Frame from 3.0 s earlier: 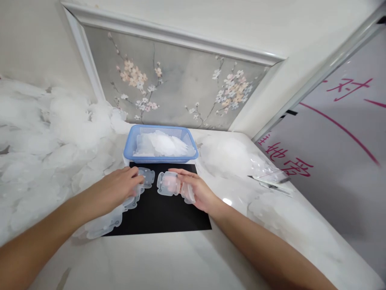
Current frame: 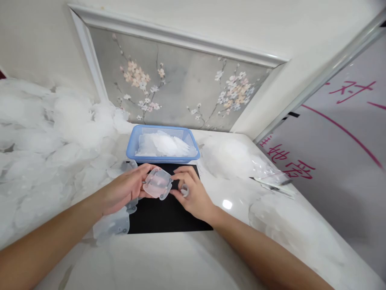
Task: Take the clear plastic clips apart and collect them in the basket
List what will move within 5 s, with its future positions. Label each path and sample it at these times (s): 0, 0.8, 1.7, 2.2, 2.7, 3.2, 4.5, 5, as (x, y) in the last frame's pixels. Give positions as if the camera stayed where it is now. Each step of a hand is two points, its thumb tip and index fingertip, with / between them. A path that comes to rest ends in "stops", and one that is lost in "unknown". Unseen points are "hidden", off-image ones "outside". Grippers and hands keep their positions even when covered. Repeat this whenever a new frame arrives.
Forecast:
stack of clear plastic clips: (184, 190) (191, 198) (186, 190) (183, 195) (188, 202) (188, 199) stops
clear plastic clip: (157, 184) (168, 180) hidden hidden hidden hidden hidden hidden
clear plastic clip: hidden hidden (155, 187) (157, 191) (167, 180) (170, 182) hidden hidden
clear plastic clip: hidden hidden hidden hidden hidden (140, 177) (170, 178) (171, 175)
left hand: (156, 167)/(164, 172) (109, 217)/(122, 219) (153, 164)/(157, 176) (152, 166)/(159, 177) (108, 206)/(123, 196) (150, 183)/(143, 181) (146, 212)/(152, 195) (147, 208)/(155, 188)
right hand: (173, 189)/(172, 182) (177, 177)/(174, 173) (174, 187)/(176, 186) (171, 194)/(168, 189) (174, 178)/(173, 175) (177, 174)/(176, 175) (176, 177)/(177, 178) (178, 178)/(176, 175)

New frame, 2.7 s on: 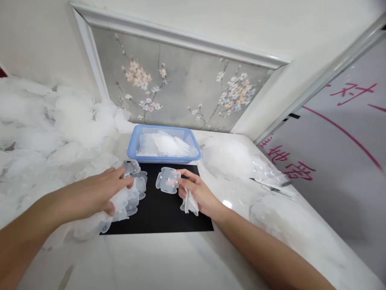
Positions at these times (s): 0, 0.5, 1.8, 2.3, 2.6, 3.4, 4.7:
stack of clear plastic clips: (189, 202) (189, 199) (188, 200) (190, 199) (191, 196) (184, 196) (191, 202)
clear plastic clip: hidden (142, 177) (171, 178) (172, 175) (177, 182) hidden hidden
clear plastic clip: hidden hidden (151, 199) (152, 198) (151, 201) (159, 192) (169, 181)
left hand: (109, 205)/(124, 196) (151, 183)/(144, 181) (147, 212)/(154, 195) (148, 208)/(156, 188) (147, 209)/(150, 197) (151, 190)/(162, 169) unknown
right hand: (176, 178)/(175, 175) (178, 174)/(177, 176) (177, 177)/(178, 178) (179, 178)/(178, 175) (182, 170)/(188, 180) (176, 193)/(166, 176) (178, 180)/(174, 177)

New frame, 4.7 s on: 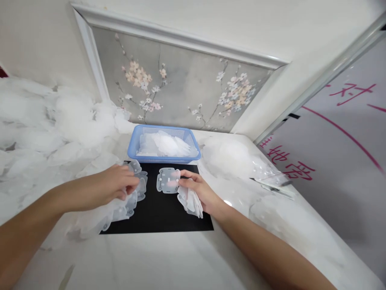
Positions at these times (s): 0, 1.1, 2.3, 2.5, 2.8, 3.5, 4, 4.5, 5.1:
stack of clear plastic clips: hidden hidden (184, 176) (184, 174) (184, 174) (184, 184) (184, 198) (199, 197) (196, 202)
clear plastic clip: hidden (157, 189) (157, 188) (159, 185) (159, 185) (160, 185) (164, 188) (180, 177) hidden
clear plastic clip: hidden (143, 204) (144, 200) (147, 198) (147, 198) (149, 200) (152, 203) (153, 200) (155, 196)
right hand: (177, 180)/(174, 176) (169, 132)/(170, 133) (194, 174)/(192, 167) (199, 184)/(192, 166) (194, 189)/(189, 170) (192, 174)/(187, 173) (176, 200)/(164, 186) (189, 174)/(185, 173) (174, 199)/(163, 194)

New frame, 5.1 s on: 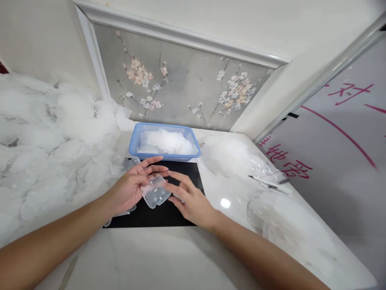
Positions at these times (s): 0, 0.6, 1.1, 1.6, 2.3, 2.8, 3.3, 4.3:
stack of clear plastic clips: (196, 197) (193, 201) (194, 199) (196, 197) (190, 190) (197, 204) stops
clear plastic clip: (156, 192) (171, 182) (172, 181) (175, 181) hidden hidden hidden hidden
clear plastic clip: hidden hidden hidden hidden (163, 184) (173, 184) stops
clear plastic clip: hidden hidden hidden hidden (128, 210) (129, 208) (136, 204) (150, 187)
left hand: (151, 185)/(162, 160) (119, 195)/(140, 187) unknown
right hand: (174, 195)/(163, 190) (181, 178)/(174, 177) (183, 178)/(178, 177) (185, 175)/(181, 176) (179, 191)/(174, 180) (182, 178)/(177, 177) (182, 177)/(177, 176) (181, 178)/(180, 183)

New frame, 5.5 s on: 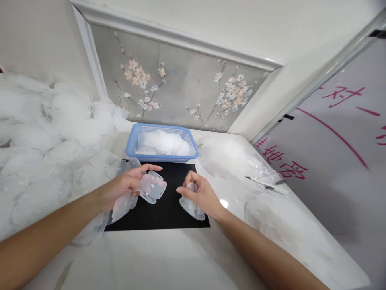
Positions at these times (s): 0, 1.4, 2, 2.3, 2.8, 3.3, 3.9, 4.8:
stack of clear plastic clips: (192, 205) (195, 204) (181, 207) (191, 210) (197, 210) (192, 204) (192, 210) (197, 211)
clear plastic clip: (153, 187) (176, 182) hidden hidden hidden hidden hidden hidden
clear plastic clip: hidden (136, 202) (158, 190) (171, 188) (171, 182) hidden hidden hidden
clear plastic clip: hidden hidden hidden (140, 181) (147, 180) (154, 182) (170, 184) (172, 184)
clear plastic clip: hidden hidden hidden hidden hidden hidden (134, 168) (136, 184)
left hand: (142, 191)/(161, 171) (142, 192)/(154, 188) (155, 184)/(161, 173) (142, 189)/(145, 181) (148, 180)/(139, 186) (155, 168)/(148, 175) (142, 167)/(133, 175) (138, 180)/(131, 177)
right hand: (177, 185)/(185, 187) (183, 178)/(184, 180) (175, 198)/(166, 189) (177, 184)/(179, 185) (181, 183)/(176, 176) (179, 184)/(192, 192) (181, 178)/(186, 184) (181, 182)/(180, 178)

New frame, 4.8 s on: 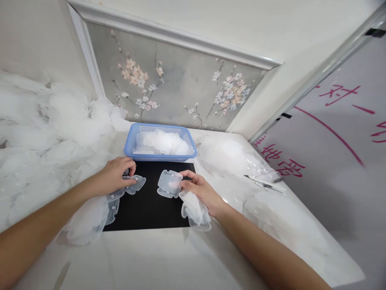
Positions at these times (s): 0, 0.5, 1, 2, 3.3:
stack of clear plastic clips: (195, 210) (189, 208) (183, 211) (195, 209) (185, 167)
clear plastic clip: (134, 184) (148, 185) (162, 195) (171, 183) hidden
clear plastic clip: hidden hidden (119, 171) (133, 174) (146, 186)
left hand: (136, 180)/(129, 177) (155, 173)/(155, 173) (154, 176)/(159, 173) (138, 173)/(131, 174) (154, 189)/(156, 171)
right hand: (179, 182)/(178, 178) (174, 188)/(189, 194) (172, 189)/(174, 192) (180, 179)/(180, 179) (178, 145)/(179, 143)

